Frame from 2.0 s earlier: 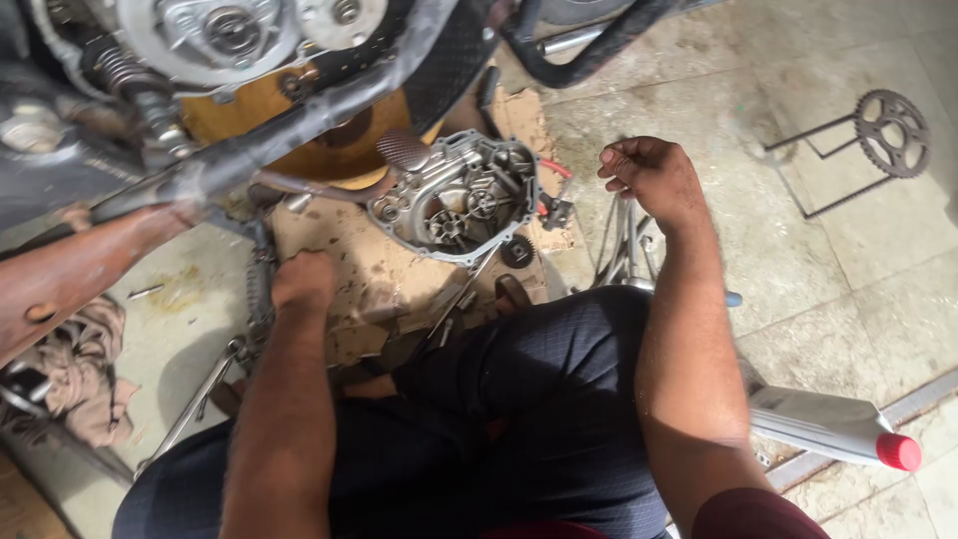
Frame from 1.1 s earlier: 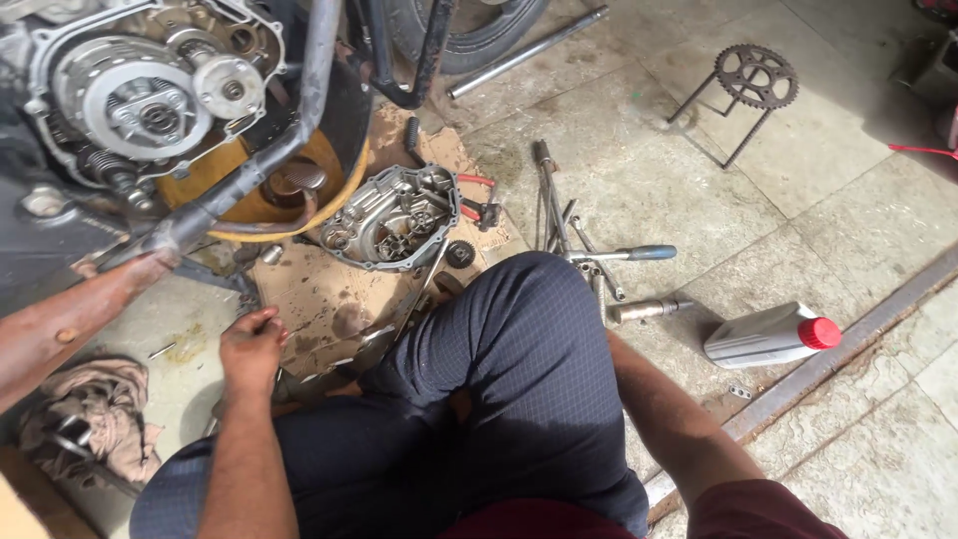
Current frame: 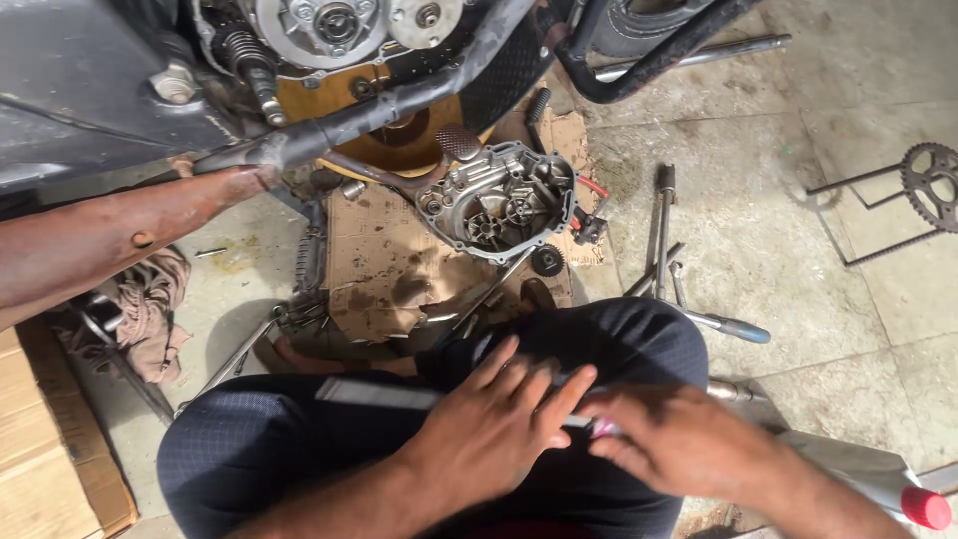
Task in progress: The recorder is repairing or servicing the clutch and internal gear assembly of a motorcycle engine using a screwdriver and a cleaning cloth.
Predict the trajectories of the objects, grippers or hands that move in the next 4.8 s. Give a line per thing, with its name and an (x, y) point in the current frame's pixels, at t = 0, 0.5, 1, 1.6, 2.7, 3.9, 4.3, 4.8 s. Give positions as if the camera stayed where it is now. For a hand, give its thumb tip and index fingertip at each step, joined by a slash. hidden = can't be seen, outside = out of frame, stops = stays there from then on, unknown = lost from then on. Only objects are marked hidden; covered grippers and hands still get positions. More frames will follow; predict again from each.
long screwdriver with purple and black handle: (516, 415) (551, 493) (355, 515) (361, 483) (479, 303) (461, 301) (466, 302) (469, 300)
right hand: (595, 456)/(592, 415) (559, 521)/(537, 479) outside/(479, 520) (488, 536)/(470, 482) (522, 355)/(512, 327) (527, 373)/(510, 337) stops

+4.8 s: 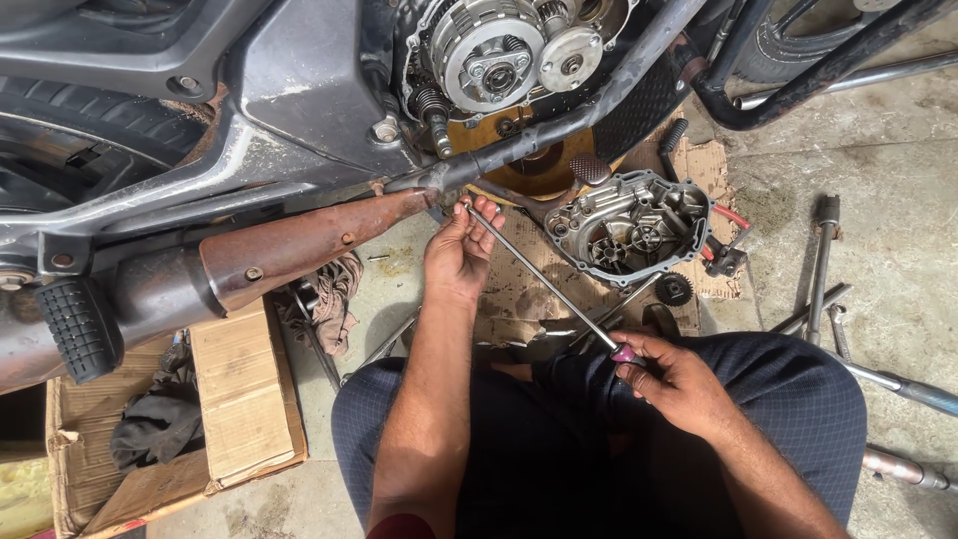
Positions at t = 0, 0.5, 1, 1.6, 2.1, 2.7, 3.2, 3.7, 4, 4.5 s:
long screwdriver with purple and black handle: (569, 302) (586, 309) (661, 260) (660, 238) (656, 256) (659, 254) (647, 250) (633, 252) stops
small metal screw: (465, 204) (490, 208) (583, 115) (583, 95) (582, 106) (571, 104) (567, 100) (560, 103) stops
left hand: (458, 206)/(469, 201) (475, 205)/(488, 203) (572, 110)/(588, 112) (582, 109)/(598, 111) (656, 258)/(669, 256) (676, 300)/(687, 271) (673, 291)/(671, 268) (659, 292)/(663, 257) (662, 296)/(655, 263) (655, 293)/(658, 253)
right hand: (620, 373)/(611, 338) (643, 381)/(642, 339) (699, 365)/(710, 320) (692, 340)/(711, 294) (722, 373)/(705, 320) (728, 387)/(734, 344) (685, 378)/(724, 338) (657, 372)/(716, 329) (671, 373)/(695, 326) (643, 359)/(710, 316)

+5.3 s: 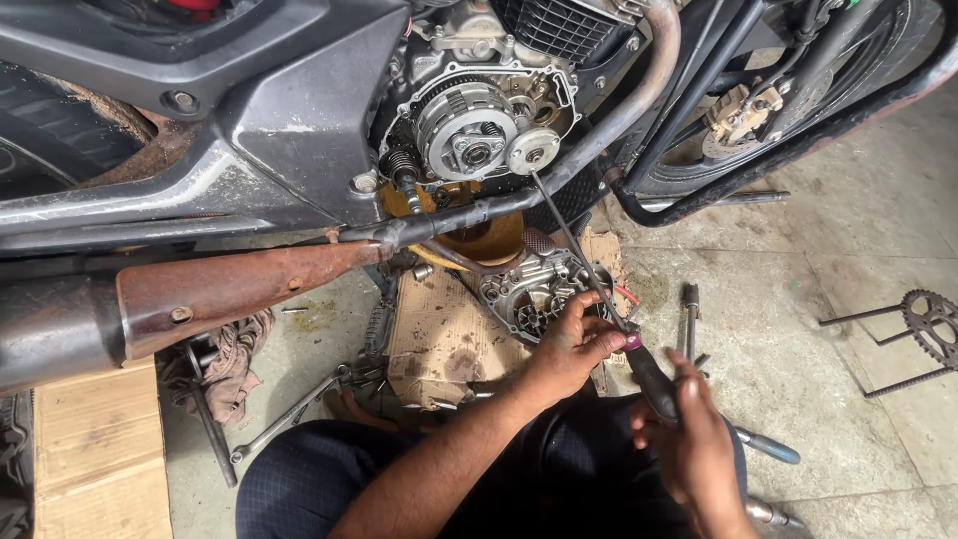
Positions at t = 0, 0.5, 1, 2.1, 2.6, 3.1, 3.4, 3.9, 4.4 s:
long screwdriver with purple and black handle: (606, 301) (602, 299) (596, 302) (605, 297) (597, 313) (595, 317) (613, 317) (577, 330) (567, 339)
small metal screw: hidden hidden hidden hidden hidden hidden hidden (463, 258) (497, 207)
left hand: (618, 339)/(604, 298) (615, 338)/(595, 289) (618, 339)/(585, 278) (517, 291)/(520, 275) (430, 309)/(424, 304) (417, 313)/(411, 317) (420, 323)/(415, 326) (464, 262)/(469, 261) (480, 178)/(500, 177)
right hand: (679, 389)/(658, 369) (665, 386)/(648, 368) (661, 386)/(649, 356) (651, 380)/(633, 350) (636, 430)/(625, 384) (635, 426)/(622, 381) (645, 421)/(628, 377) (622, 434)/(609, 390) (598, 443)/(603, 398)

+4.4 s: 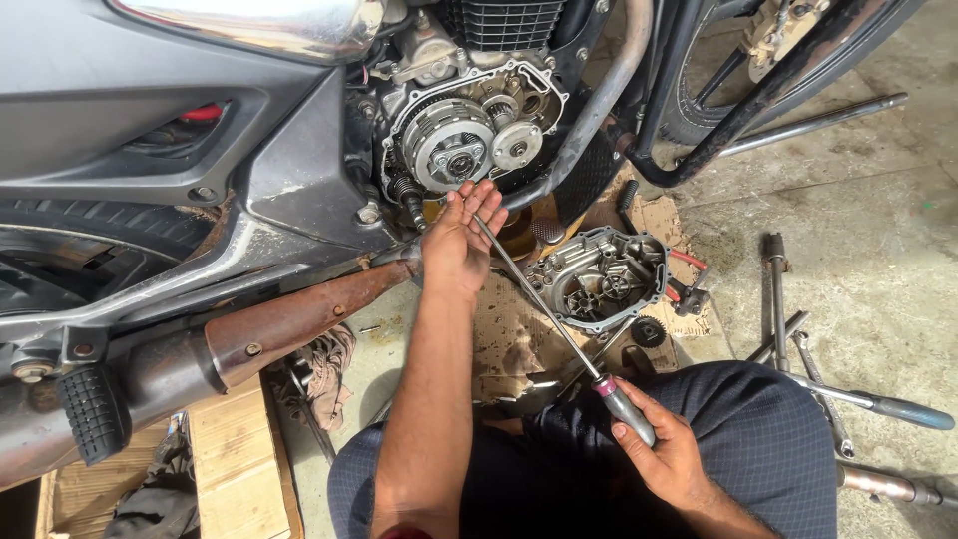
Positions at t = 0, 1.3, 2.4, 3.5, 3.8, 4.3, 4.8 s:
long screwdriver with purple and black handle: (561, 329) (579, 276) (556, 272) (559, 283) (579, 275) (602, 271) (594, 281)
small metal screw: (472, 214) (494, 150) (499, 141) (507, 144) (503, 151) (509, 150) (501, 153)
left hand: (448, 193)/(468, 187) (489, 150)/(510, 146) (531, 233)/(546, 214) (549, 242)/(548, 226) (553, 232)/(550, 202) (600, 256)/(610, 251) (628, 310)/(631, 286)
right hand: (614, 430)/(617, 383) (618, 371)/(632, 322) (590, 369)/(599, 318) (610, 355)/(620, 310) (602, 412)/(623, 359) (689, 392)/(672, 327) (685, 379)/(710, 312)

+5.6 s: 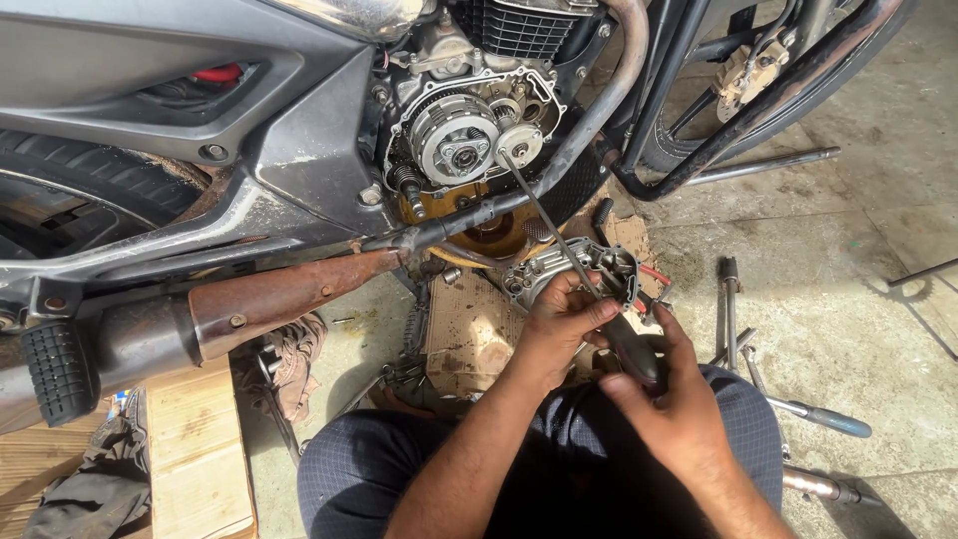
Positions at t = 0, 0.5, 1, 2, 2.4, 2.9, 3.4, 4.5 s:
long screwdriver with purple and black handle: (581, 273) (581, 272) (579, 275) (575, 271) (573, 274) (609, 274) (562, 334) (537, 333)
left hand: (610, 305)/(601, 280) (607, 298)/(602, 271) (597, 307)/(600, 265) (564, 246)/(563, 216) (559, 244)/(557, 212) (569, 207)/(558, 173) (423, 319)/(413, 320) (467, 302)/(468, 299)
right hand: (648, 364)/(661, 302) (621, 360)/(675, 299) (643, 340)/(626, 311) (608, 351)/(618, 304) (590, 363)/(612, 304) (635, 374)/(648, 318) (632, 404)/(630, 365) (606, 398)/(601, 364)

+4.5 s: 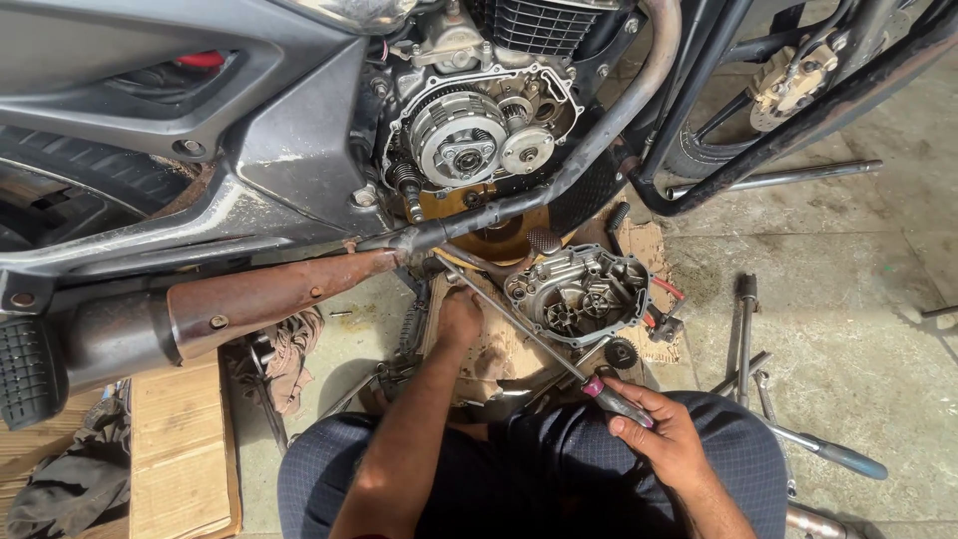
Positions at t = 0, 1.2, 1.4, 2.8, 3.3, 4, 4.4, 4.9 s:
long screwdriver with purple and black handle: (545, 346) (569, 327) (569, 326) (620, 273) (629, 290) (632, 290) (630, 289) (647, 291)
small metal screw: hidden (467, 209) (470, 209) (553, 145) stops
left hand: (476, 302)/(478, 298) (456, 206)/(472, 202) (461, 206)/(475, 201) (551, 150)/(570, 146) (616, 262)/(628, 259) (624, 259)/(647, 255) (626, 263)/(650, 250) (652, 320)/(666, 273)
right hand: (613, 423)/(611, 384) (625, 422)/(630, 384) (623, 422)/(630, 385) (650, 378)/(676, 336) (677, 390)/(700, 341) (683, 393)/(680, 364) (678, 382)/(688, 347) (735, 385)/(715, 340)

